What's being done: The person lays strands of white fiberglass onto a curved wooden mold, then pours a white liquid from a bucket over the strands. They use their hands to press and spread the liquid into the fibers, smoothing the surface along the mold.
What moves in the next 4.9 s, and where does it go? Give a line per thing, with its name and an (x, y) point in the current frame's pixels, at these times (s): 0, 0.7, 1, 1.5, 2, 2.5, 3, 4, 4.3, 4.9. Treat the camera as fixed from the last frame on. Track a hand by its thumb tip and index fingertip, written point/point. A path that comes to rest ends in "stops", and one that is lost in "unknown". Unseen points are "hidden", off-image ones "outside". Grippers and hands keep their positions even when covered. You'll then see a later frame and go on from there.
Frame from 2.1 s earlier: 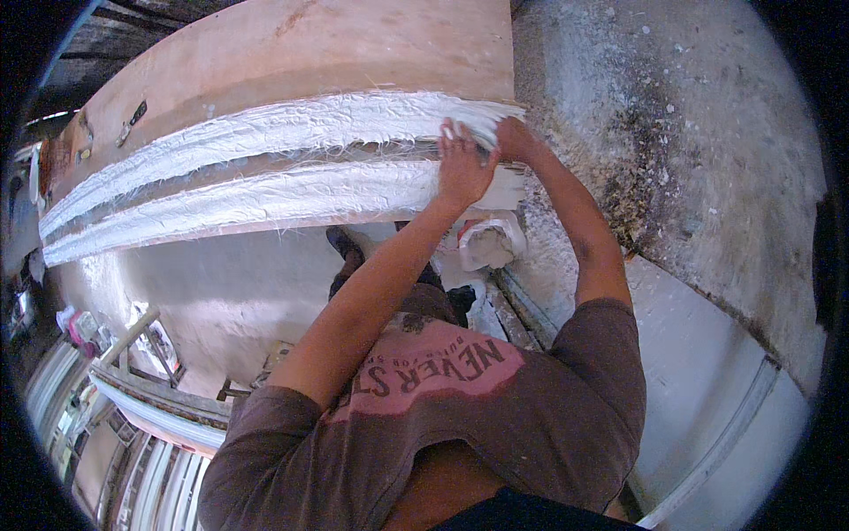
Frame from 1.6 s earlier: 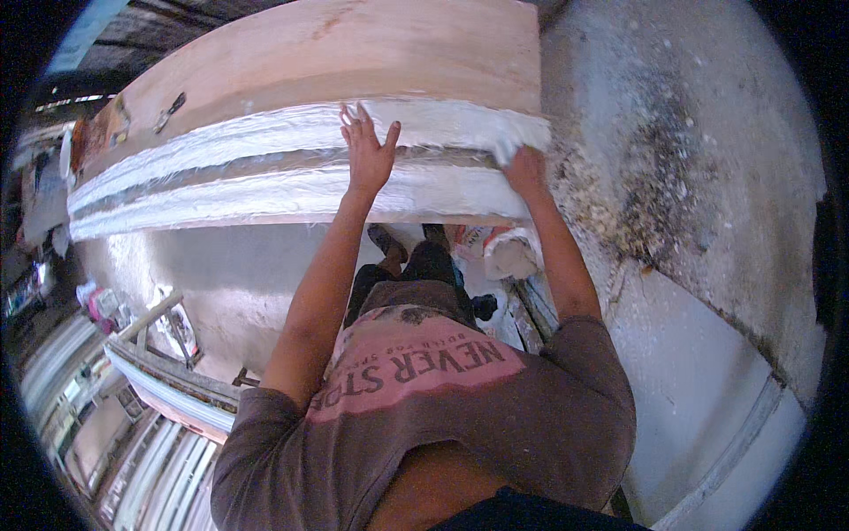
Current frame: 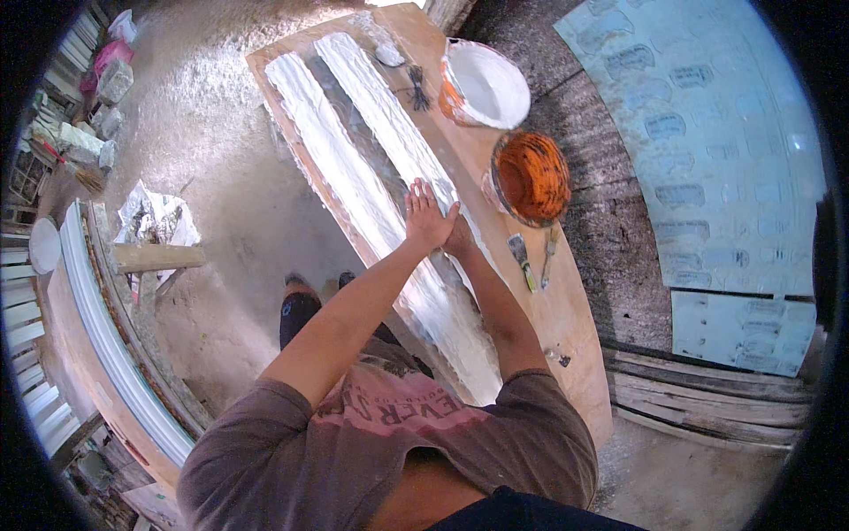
bundle of dark string ties: (418, 88) (418, 88) (418, 88) (412, 104) (412, 58) (393, 52) (392, 55) (409, 73) (416, 68) (416, 65)
left hand: (458, 204)/(424, 182) (357, 51)/(342, 44) (405, 67)/(410, 57) (408, 91)/(415, 89) (413, 57)/(411, 61) (386, 52)/(387, 53) (384, 46)/(389, 56) (407, 67)/(413, 81) (415, 68)/(416, 73) (415, 63)/(418, 63)
right hand: (430, 230)/(433, 223) (331, 84)/(338, 83) (387, 137)/(391, 138) (396, 139)/(408, 145) (404, 73)/(411, 74) (394, 52)/(398, 56) (395, 52)/(408, 60) (422, 108)/(430, 126) (447, 125)/(449, 127) (400, 83)/(402, 95)

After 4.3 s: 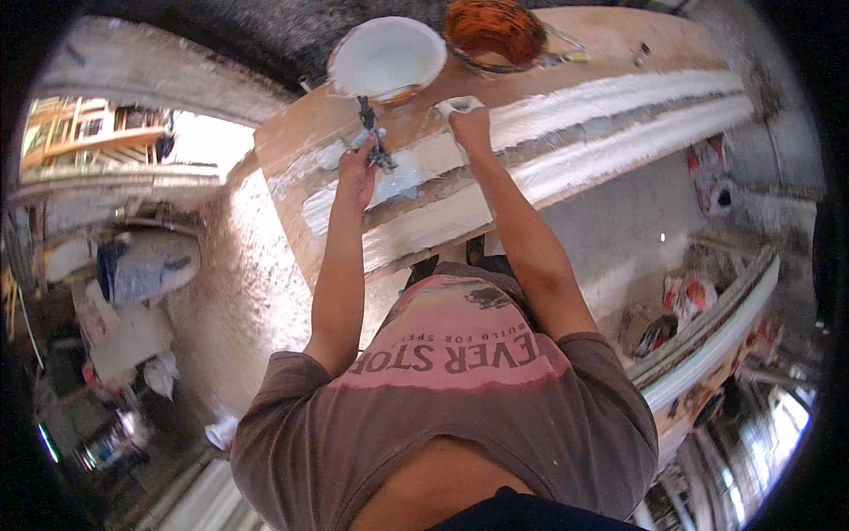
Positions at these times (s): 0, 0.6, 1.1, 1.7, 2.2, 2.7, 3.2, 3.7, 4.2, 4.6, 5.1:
bundle of dark string ties: (373, 135) (367, 135) (342, 124) (349, 128) (353, 130) stops
thin dark string loop: hidden hidden hidden hidden hidden hidden (280, 235) (320, 211) stops
thin dark string loop: hidden hidden hidden hidden hidden hidden (283, 243) (288, 251) (337, 250) (344, 265) (340, 256)
left hand: (376, 137)/(377, 135) (369, 136)/(364, 133) (347, 121)/(341, 121) (354, 125)/(347, 128) (341, 137)/(337, 139) (335, 144)/(336, 145) (295, 246)/(293, 241) (306, 253)/(307, 249) (334, 251)/(333, 246) (342, 279)/(338, 267) (333, 263)/(328, 257)
right hand: (446, 112)/(446, 109) (395, 154)/(403, 151) (437, 132)/(441, 128) (406, 116)/(416, 109) (386, 128)/(392, 123) (366, 146)/(360, 139) (348, 180)/(357, 171) (339, 235)/(339, 225) (354, 253)/(357, 240) (360, 275)/(362, 267) (399, 235)/(410, 229)

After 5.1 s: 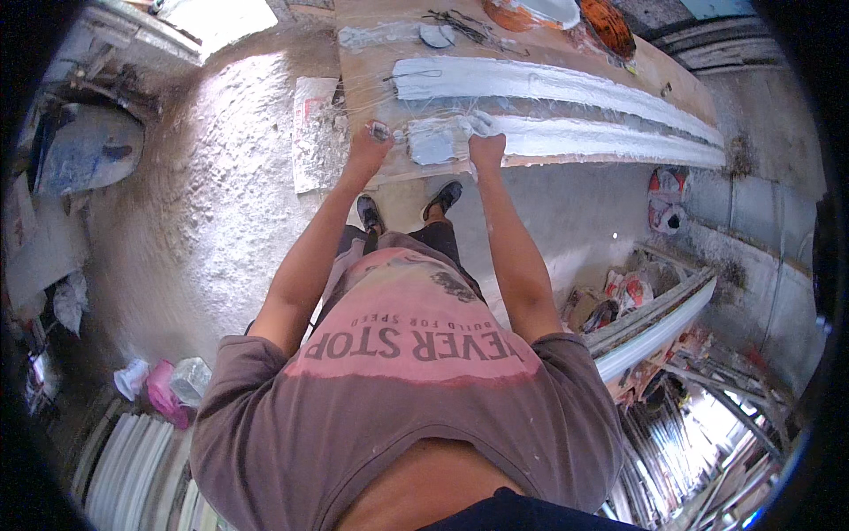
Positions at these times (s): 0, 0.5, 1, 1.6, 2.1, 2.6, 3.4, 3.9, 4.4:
left hand: (391, 139)/(383, 132) (383, 148)/(378, 139) (377, 150)/(373, 148) (377, 153)/(373, 150) (377, 148)/(373, 143) (420, 135)/(420, 114) (480, 160)/(496, 135) (549, 156)/(553, 135) (519, 166)/(536, 147)
right hand: (469, 135)/(477, 134) (525, 129)/(529, 135) (422, 171)/(435, 170) (435, 121)/(446, 125) (397, 154)/(411, 155) (472, 136)/(475, 141) (513, 135)/(516, 141) (552, 135)/(552, 142) (568, 127)/(566, 138)

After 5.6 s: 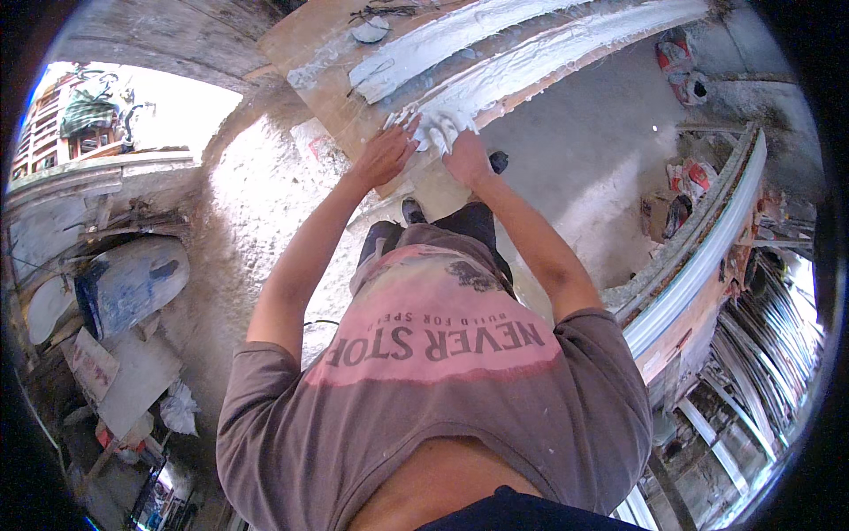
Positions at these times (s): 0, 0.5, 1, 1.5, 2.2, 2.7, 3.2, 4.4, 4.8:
left hand: (412, 144)/(416, 118) (410, 146)/(421, 127) (410, 161)/(419, 139) (465, 127)/(479, 111) (447, 124)/(452, 97) (451, 133)/(460, 117) (481, 110)/(488, 97) (507, 104)/(505, 91) (542, 76)/(544, 63)
right hand: (437, 145)/(441, 128) (431, 158)/(443, 156) (435, 155)/(447, 153) (510, 107)/(513, 105) (457, 160)/(465, 156) (457, 134)/(472, 117) (496, 105)/(506, 105) (514, 98)/(522, 104) (572, 83)/(572, 84)

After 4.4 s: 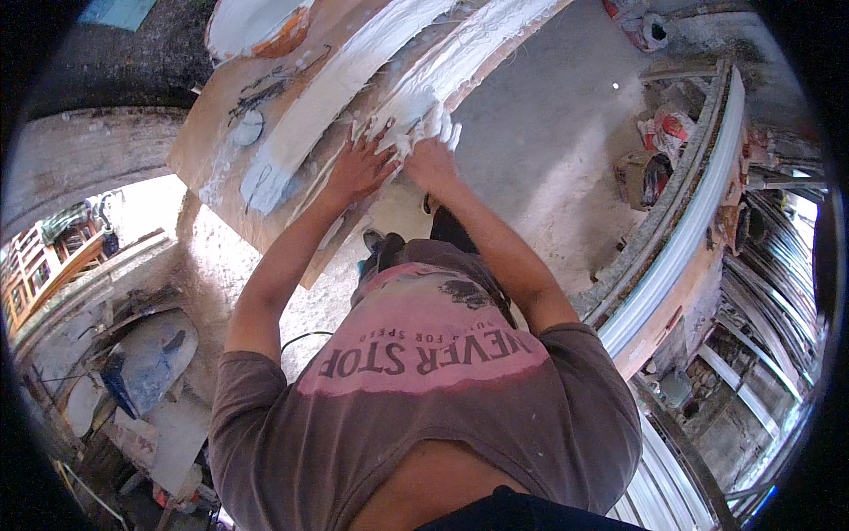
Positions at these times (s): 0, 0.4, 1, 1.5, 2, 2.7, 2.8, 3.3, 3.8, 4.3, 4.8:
left hand: (397, 161)/(396, 141) (434, 107)/(437, 86) (455, 104)/(460, 80) (402, 171)/(394, 139) (345, 228)/(331, 193) (445, 105)/(434, 76) (467, 82)/(455, 58) (505, 55)/(501, 31) (396, 178)/(389, 148) (462, 94)/(461, 71) (509, 32)/(504, 15)
right hand: (407, 147)/(423, 143) (475, 99)/(479, 96) (475, 83)/(475, 79) (421, 127)/(433, 122) (354, 194)/(373, 175) (492, 36)/(499, 42) (476, 52)/(486, 56) (514, 22)/(523, 26) (415, 128)/(435, 95) (478, 58)/(486, 64) (536, 12)/(538, 16)

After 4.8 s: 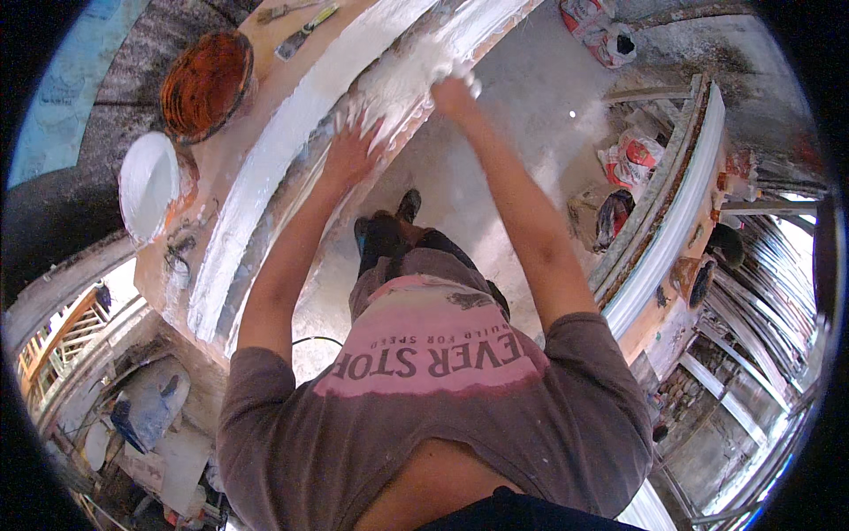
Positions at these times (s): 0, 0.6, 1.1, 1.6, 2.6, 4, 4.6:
left hand: (389, 145)/(386, 118) (463, 71)/(464, 52) (466, 72)/(465, 55) (486, 57)/(483, 42) (533, 17)/(525, 5) (359, 182)/(343, 155) (411, 114)/(398, 84)
right hand: (433, 99)/(439, 99) (484, 48)/(490, 50) (475, 57)/(481, 58) (494, 50)/(500, 52) (534, 6)/(538, 11) (414, 101)/(423, 94) (423, 91)/(430, 87)

